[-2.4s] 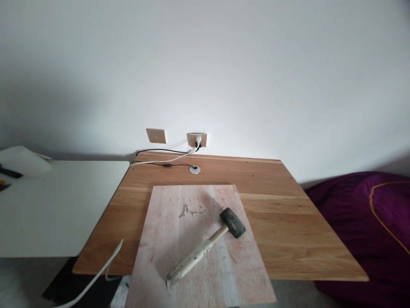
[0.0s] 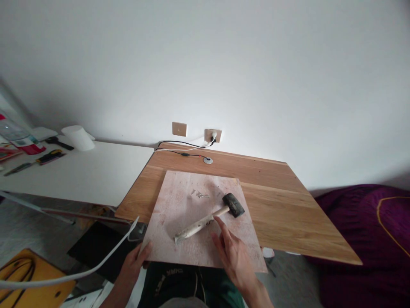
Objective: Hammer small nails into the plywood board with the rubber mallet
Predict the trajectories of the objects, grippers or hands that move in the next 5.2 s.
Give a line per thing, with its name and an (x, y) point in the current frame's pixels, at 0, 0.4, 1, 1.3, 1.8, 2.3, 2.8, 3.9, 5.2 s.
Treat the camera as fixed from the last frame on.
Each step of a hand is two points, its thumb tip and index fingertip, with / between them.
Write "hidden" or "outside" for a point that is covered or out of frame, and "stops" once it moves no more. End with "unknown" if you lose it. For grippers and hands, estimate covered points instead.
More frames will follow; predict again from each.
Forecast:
plywood board: (203, 217) (197, 219) (168, 210) (166, 211) (167, 212) (166, 213) (192, 220) (210, 230) (213, 229)
rubber mallet: (212, 217) (206, 219) (176, 211) (176, 212) (176, 212) (176, 212) (204, 219) (226, 229) (237, 234)
left hand: (151, 244)/(146, 260) (142, 244)/(142, 253) unknown
right hand: (216, 234)/(213, 217) (204, 225)/(204, 212) (171, 221)/(175, 204) (186, 224)/(186, 207) (188, 228)/(186, 212) (200, 232)/(197, 224) (234, 231)/(233, 222) (245, 214)/(247, 205) (241, 221)/(238, 227)

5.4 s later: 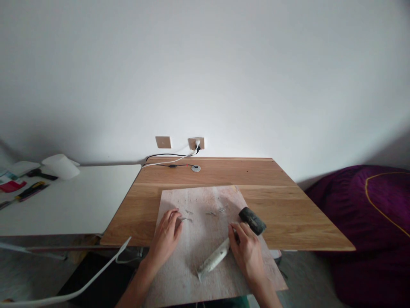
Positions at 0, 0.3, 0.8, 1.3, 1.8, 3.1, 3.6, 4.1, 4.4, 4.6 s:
bunch of small nails: (187, 216) (187, 216) (187, 216) (187, 216) hidden (180, 218) (179, 218) (181, 218) (185, 218) (190, 217)
left hand: (180, 222)/(182, 219) (178, 221)/(180, 223) (179, 224)/(184, 222) (179, 224)/(185, 223) (222, 209)/(229, 204) (178, 219)/(177, 215) (179, 219)/(176, 221) (179, 218)/(181, 220) (183, 219)/(185, 220) (187, 219)/(190, 220)

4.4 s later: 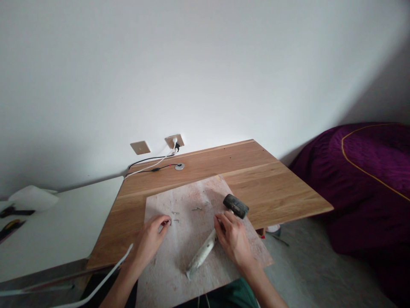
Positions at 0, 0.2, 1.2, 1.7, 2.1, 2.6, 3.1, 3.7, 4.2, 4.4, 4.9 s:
bunch of small nails: (169, 222) (174, 219) (177, 215) (180, 213) (182, 215) (197, 209) (200, 206) (203, 203) (201, 206) stops
small metal nail: hidden hidden hidden hidden hidden hidden hidden hidden (205, 196) (211, 181) (213, 182)
left hand: (167, 223)/(170, 223) (171, 222)/(175, 222) (176, 214)/(179, 215) (179, 215)/(183, 214) (180, 218)/(184, 217) (192, 213)/(198, 213) (205, 206)/(217, 203) (202, 205)/(208, 202) (205, 196)/(207, 197) (212, 185)/(213, 185) (213, 185)/(216, 184)

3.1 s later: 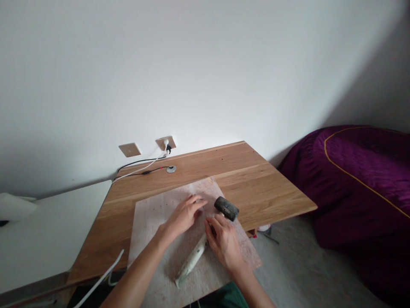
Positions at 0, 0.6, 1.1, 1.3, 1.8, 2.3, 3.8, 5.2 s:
rubber mallet: (206, 238) (206, 238) (206, 238) (206, 238) (205, 238) (228, 245) (227, 226) (222, 216)
small metal nail: hidden hidden (197, 199) (202, 184) (204, 185) (204, 186) stops
left hand: (196, 210)/(208, 206) (193, 209)/(199, 205) (196, 199)/(198, 200) (203, 188)/(204, 188) (205, 187)/(208, 186) (204, 189)/(207, 190) (200, 191)/(205, 191) (200, 192)/(206, 184)
right hand: (207, 222)/(206, 232) (208, 222)/(207, 233) (207, 222)/(207, 233) (207, 222)/(207, 232) (205, 223)/(207, 234) (225, 232)/(227, 229) (215, 197)/(218, 201) (212, 198)/(212, 199)

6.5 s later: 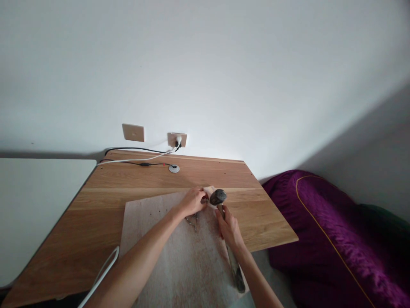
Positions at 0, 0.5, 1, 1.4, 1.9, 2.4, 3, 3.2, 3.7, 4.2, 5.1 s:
left hand: (205, 202)/(208, 201) (203, 202)/(206, 202) (203, 202)/(207, 201) (203, 203)/(207, 200) (204, 202)/(207, 201) (205, 202)/(207, 200) (204, 202)/(208, 201) (204, 205)/(210, 196) (204, 204)/(214, 194) (204, 203)/(208, 199) (205, 201)/(207, 202)

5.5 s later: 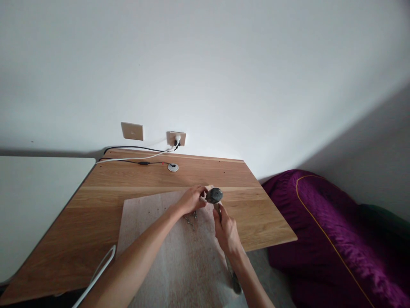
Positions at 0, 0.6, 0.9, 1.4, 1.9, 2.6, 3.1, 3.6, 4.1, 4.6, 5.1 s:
rubber mallet: (224, 232) (223, 232) (223, 232) (223, 232) (223, 232) (223, 232) (228, 233) (234, 234) (242, 241) (236, 238) (240, 234)

